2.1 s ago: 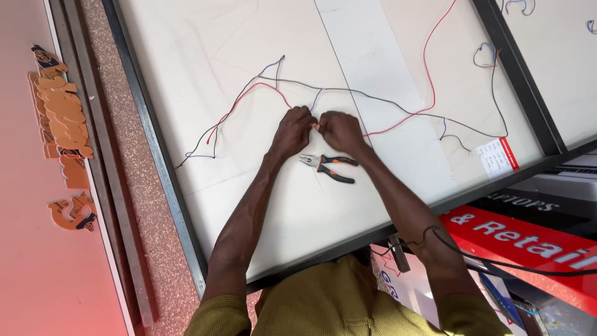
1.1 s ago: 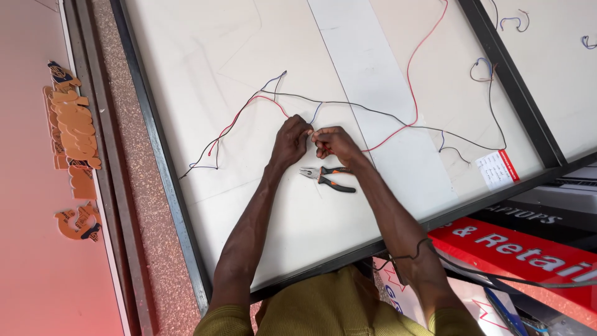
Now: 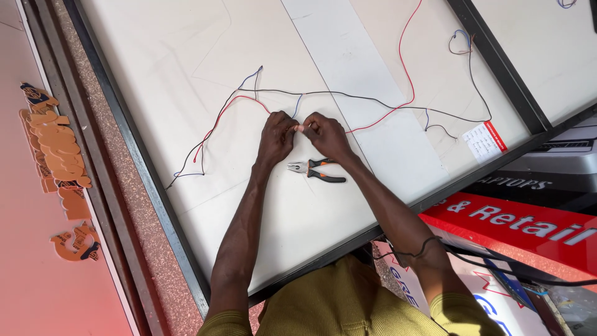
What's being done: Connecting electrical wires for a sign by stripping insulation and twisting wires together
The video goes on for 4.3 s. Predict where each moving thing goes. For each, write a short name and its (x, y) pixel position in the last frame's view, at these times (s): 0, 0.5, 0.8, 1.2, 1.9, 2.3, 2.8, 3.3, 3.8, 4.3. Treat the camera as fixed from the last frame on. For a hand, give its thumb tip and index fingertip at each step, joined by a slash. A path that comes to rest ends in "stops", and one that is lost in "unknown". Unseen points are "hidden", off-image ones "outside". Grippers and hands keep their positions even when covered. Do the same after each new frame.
pliers with black and orange handles: (312, 169) (312, 169) (312, 169) (312, 169) (315, 166) (408, 139) (437, 113) (467, 117) (469, 125) (456, 128)
long red wire: (349, 132) (351, 134) (351, 131) (383, 127) (346, 110) (346, 110) (392, 103) (412, 108) (428, 109) (434, 97)
left hand: (297, 125)/(298, 128) (296, 122)/(293, 123) (284, 110)/(276, 114) (275, 103)/(265, 111) (290, 128)/(293, 115) (352, 119)/(352, 112) (361, 103)/(372, 100) (365, 108)/(375, 106) (402, 110)/(413, 110) (404, 96)/(416, 98)
right hand: (304, 130)/(304, 128) (311, 127)/(308, 131) (311, 127)/(308, 130) (339, 123)/(342, 128) (314, 177)/(310, 158) (402, 142)/(400, 130) (427, 116)/(427, 100) (461, 113)/(464, 102) (459, 128)/(467, 115) (449, 127)/(450, 120)

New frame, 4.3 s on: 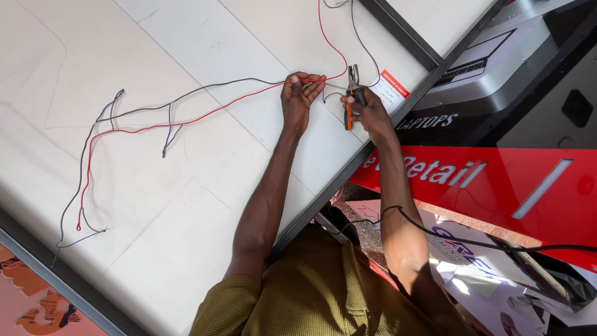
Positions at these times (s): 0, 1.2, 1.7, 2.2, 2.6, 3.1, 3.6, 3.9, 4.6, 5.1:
pliers with black and orange handles: (354, 95) (343, 85) (328, 81) (343, 86) (340, 85) (339, 101) (314, 134) stops
long red wire: (306, 80) (312, 84) (299, 73) (303, 81) (308, 88) (307, 70) (305, 58) (310, 73) (309, 73) (309, 68)
left hand: (294, 76)/(306, 74) (314, 87)/(319, 75) (288, 70)/(298, 62) (275, 77)/(284, 68) (279, 99)/(292, 106) (321, 54)/(325, 45) (313, 53)/(319, 48) (322, 73)/(324, 67) (322, 73)/(323, 70) (318, 68)/(322, 65)
right hand: (347, 97)/(349, 87) (338, 96)/(338, 86) (325, 95)/(319, 83) (331, 92)/(333, 78) (329, 98)/(327, 81) (324, 107)/(333, 79) (343, 111)/(346, 83) (337, 71)/(340, 48) (358, 108)/(355, 105) (328, 62)/(327, 68)

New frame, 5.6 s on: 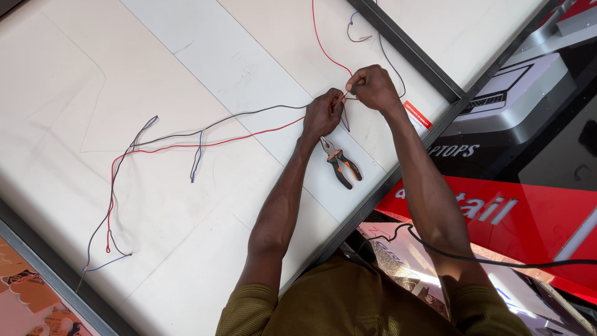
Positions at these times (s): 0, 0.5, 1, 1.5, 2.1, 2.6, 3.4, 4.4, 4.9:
right hand: (353, 90)/(348, 88) (352, 91)/(345, 91) (351, 91)/(350, 96) (353, 91)/(353, 95) (349, 88)/(344, 82) (345, 109)/(343, 90) (355, 92)/(349, 90) (356, 99)/(354, 100) (346, 105)/(348, 110)

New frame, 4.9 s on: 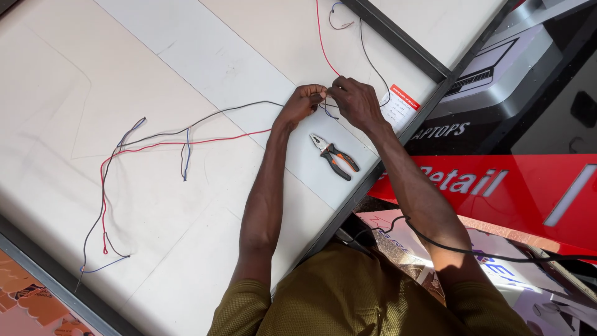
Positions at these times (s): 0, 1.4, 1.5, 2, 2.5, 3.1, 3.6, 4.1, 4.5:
right hand: (333, 93)/(334, 97) (338, 92)/(334, 92) (339, 88)/(333, 81) (334, 97)/(330, 105) (329, 96)/(329, 97) (328, 91)/(328, 95) (330, 98)/(329, 103) (330, 92)/(330, 95) (329, 88)/(327, 85)

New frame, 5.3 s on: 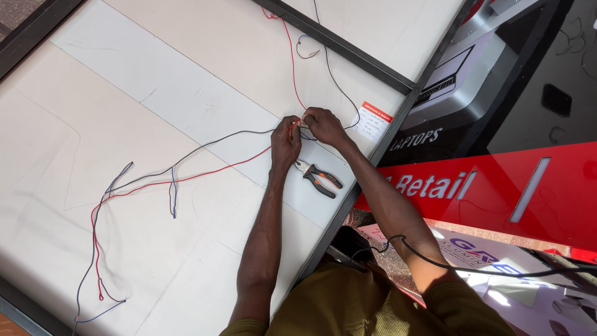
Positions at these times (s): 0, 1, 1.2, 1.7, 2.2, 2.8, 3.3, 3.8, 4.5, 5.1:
pliers with black and orange handles: (314, 175) (314, 175) (314, 175) (314, 175) (310, 176) (331, 108) (326, 100) (327, 101) (335, 99) (329, 84)
long red wire: (297, 123) (300, 116) (305, 117) (303, 120) (299, 118) (295, 123) (300, 114) (306, 115) (297, 118) (311, 108)
left hand: (299, 122)/(300, 120) (297, 120)/(301, 115) (298, 122)/(304, 114) (304, 125)/(307, 119) (294, 126)/(302, 115) (282, 99)/(288, 96) (298, 106)/(300, 108) (302, 116)/(299, 125) (271, 137)/(273, 139) (298, 57)/(304, 61)
right hand: (306, 114)/(304, 122) (312, 117)/(308, 107) (317, 115)/(312, 121) (308, 107)/(307, 110) (305, 190)/(306, 165) (322, 100)/(321, 96) (317, 92)/(312, 92) (318, 95)/(315, 90) (327, 91)/(331, 85) (319, 87)/(318, 81)

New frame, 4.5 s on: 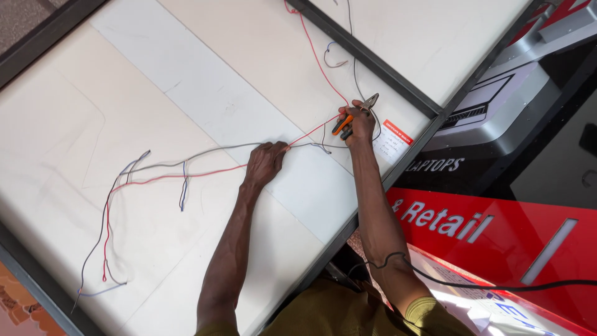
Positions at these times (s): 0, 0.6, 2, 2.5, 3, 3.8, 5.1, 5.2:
pliers with black and orange handles: (355, 117) (351, 104) (342, 109) (350, 106) (315, 104) (325, 86) (327, 101) (341, 103)
long red wire: (314, 130) (330, 121) (331, 92) (331, 88) (331, 83) (320, 66) (309, 63) (306, 64)
left hand: (285, 148)/(287, 149) (324, 69)/(329, 73) (323, 63)/(325, 65) (325, 59)/(328, 60) (326, 62)/(324, 66) (321, 43)/(333, 47) (310, 55)/(313, 58) (307, 58)/(308, 62)
right hand: (348, 106)/(354, 101) (340, 103)/(340, 97) (334, 119)/(333, 109) (344, 97)/(345, 91) (310, 107)/(307, 95) (314, 80)/(314, 74) (317, 101)/(317, 84) (332, 98)/(327, 82)

